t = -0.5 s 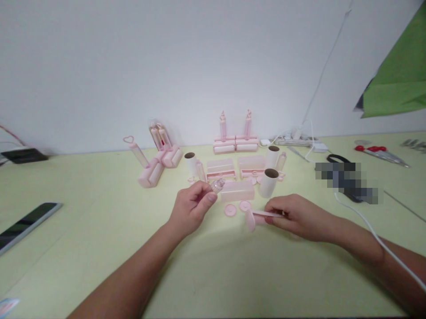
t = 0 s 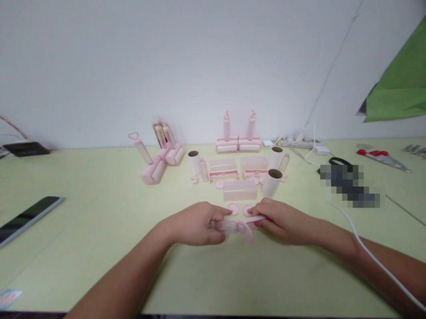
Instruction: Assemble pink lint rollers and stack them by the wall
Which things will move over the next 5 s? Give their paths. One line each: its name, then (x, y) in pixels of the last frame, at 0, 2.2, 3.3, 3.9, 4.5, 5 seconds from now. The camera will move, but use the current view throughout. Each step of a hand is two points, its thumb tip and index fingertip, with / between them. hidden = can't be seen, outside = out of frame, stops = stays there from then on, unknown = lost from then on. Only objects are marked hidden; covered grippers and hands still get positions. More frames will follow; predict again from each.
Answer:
pink roller frame: (256, 220) (238, 206) (237, 203) (236, 203) (242, 200) (242, 200)
translucent pink roller handle: (228, 227) hidden (236, 232) (235, 227) (256, 207) (286, 227)
pink heart-shaped handle cap: hidden hidden hidden hidden (230, 215) (235, 243)
right hand: (258, 223)/(254, 222) (245, 204)/(248, 206) (245, 210)/(239, 197) (249, 209)/(239, 197) (262, 208)/(256, 203) (276, 231)/(264, 225)

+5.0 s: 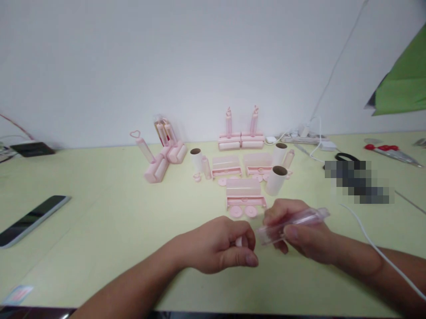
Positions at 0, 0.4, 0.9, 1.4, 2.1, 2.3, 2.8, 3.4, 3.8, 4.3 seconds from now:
translucent pink roller handle: (293, 225) (292, 194) (283, 192) stops
pink heart-shaped handle cap: (240, 241) (239, 222) (272, 213) (272, 197) (269, 201) stops
left hand: (259, 261)/(249, 253) (249, 231)/(250, 223) (275, 219)/(273, 210) (278, 197)/(270, 197) (254, 192)/(250, 188) (226, 188)/(225, 190) (220, 198)/(216, 204) (224, 206)/(220, 207) stops
right hand: (282, 229)/(269, 223) (279, 202)/(283, 201) (278, 201)/(287, 203) (281, 203)/(287, 204) (289, 207)/(292, 208) (295, 221)/(306, 222) (288, 229)/(305, 230) (286, 227)/(298, 228) stops

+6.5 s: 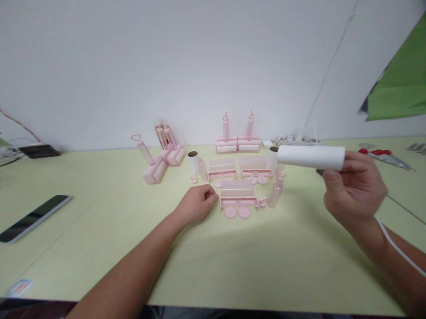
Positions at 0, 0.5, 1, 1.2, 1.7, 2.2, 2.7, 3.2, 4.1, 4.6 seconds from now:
white adhesive roll: (311, 158) (299, 175) (287, 192) (283, 192) (275, 193) (275, 198) (272, 202) (267, 204) (258, 208) (259, 221)
pink round end cap: (230, 212) (234, 213) (239, 206) (239, 207) (246, 214) (246, 218) (243, 220) (240, 214) (233, 208) (234, 212)
left hand: (217, 196)/(214, 202) (232, 219)/(224, 223) (236, 213)/(237, 216) (236, 212)/(238, 218) (243, 218)/(238, 217) (244, 224)/(235, 215) (240, 218)/(236, 208) (240, 199)/(235, 205) (233, 195)/(231, 203) (239, 206)/(234, 202)

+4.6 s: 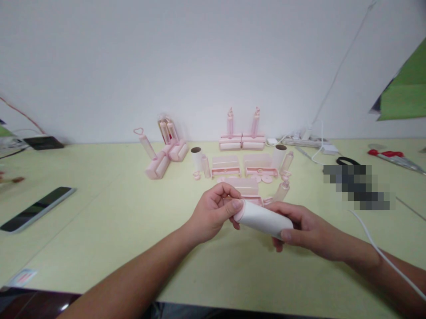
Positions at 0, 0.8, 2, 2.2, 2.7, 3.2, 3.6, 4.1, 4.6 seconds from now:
white adhesive roll: (264, 220) (275, 203) (231, 188) (232, 188) (244, 194) (262, 208) (261, 206) (259, 218) (256, 214)
pink round end cap: (238, 210) (247, 192) hidden hidden hidden hidden hidden hidden hidden
pink round end cap: (249, 211) (249, 211) (260, 235) (262, 234) (290, 209) (292, 202) (290, 202) (279, 209) (270, 202)
left hand: (244, 204)/(238, 200) (252, 229)/(253, 190) (214, 177)/(221, 176) (215, 178)/(221, 179) (231, 193)/(228, 188) (251, 221)/(241, 202) (250, 220)/(241, 201) (260, 244)/(258, 212) (262, 232)/(261, 214)
right hand: (278, 237)/(262, 215) (283, 215)/(280, 192) (264, 242)/(264, 238) (267, 240)/(268, 242) (289, 217)/(301, 224) (290, 215)/(299, 213) (288, 216)/(297, 213) (281, 224)/(286, 219) (284, 223)/(283, 202)

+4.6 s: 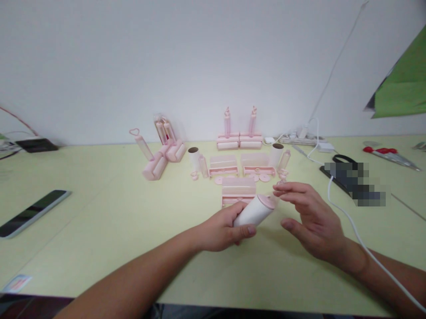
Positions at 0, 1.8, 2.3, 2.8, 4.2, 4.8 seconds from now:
pink roller frame: (238, 200) (238, 200) (238, 200) (238, 200) (245, 225) (264, 265)
white adhesive roll: (254, 214) (250, 237) (250, 236) (250, 243) (218, 181) (227, 195)
pink round end cap: (267, 201) (269, 237) (270, 238) (269, 245) hidden (221, 214)
left hand: (259, 231)/(258, 213) (242, 262)/(254, 244) (245, 260)/(255, 244) (245, 267)/(251, 244) (220, 178)/(227, 194) (227, 192)/(229, 177)

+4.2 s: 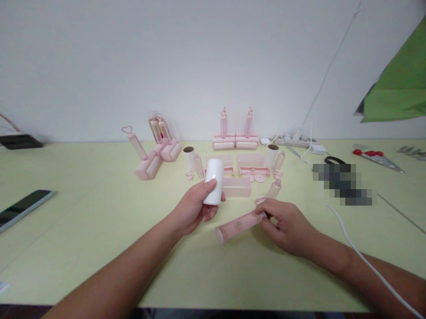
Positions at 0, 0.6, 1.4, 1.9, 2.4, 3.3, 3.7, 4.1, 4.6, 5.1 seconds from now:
pink roller frame: (240, 226) (259, 266) (254, 253) (259, 264) (273, 302) (247, 237) (244, 230) (245, 230) (243, 233) (247, 227)
white adhesive roll: (214, 182) (222, 196) (228, 204) (228, 205) (228, 203) (226, 203) (229, 205) (234, 211) (235, 216) (237, 215)
pink round end cap: hidden (216, 215) (224, 225) (225, 226) (224, 226) (222, 224) (221, 227) hidden hidden hidden
left hand: (216, 179)/(222, 194) (223, 193)/(224, 177) (232, 203)/(229, 186) (232, 205)/(230, 187) (231, 204)/(230, 186) (230, 201)/(227, 183) (234, 205)/(234, 184) (238, 213)/(240, 188) (237, 222)/(243, 192) (239, 231)/(249, 196)
right hand: (264, 219)/(258, 219) (258, 229)/(258, 234) (259, 218)/(265, 224) (261, 225)/(272, 233) (275, 273)/(272, 276) (265, 215)/(257, 200) (260, 208)/(257, 201) (259, 207)/(257, 198) (256, 211)/(253, 200) (254, 219)/(251, 216)

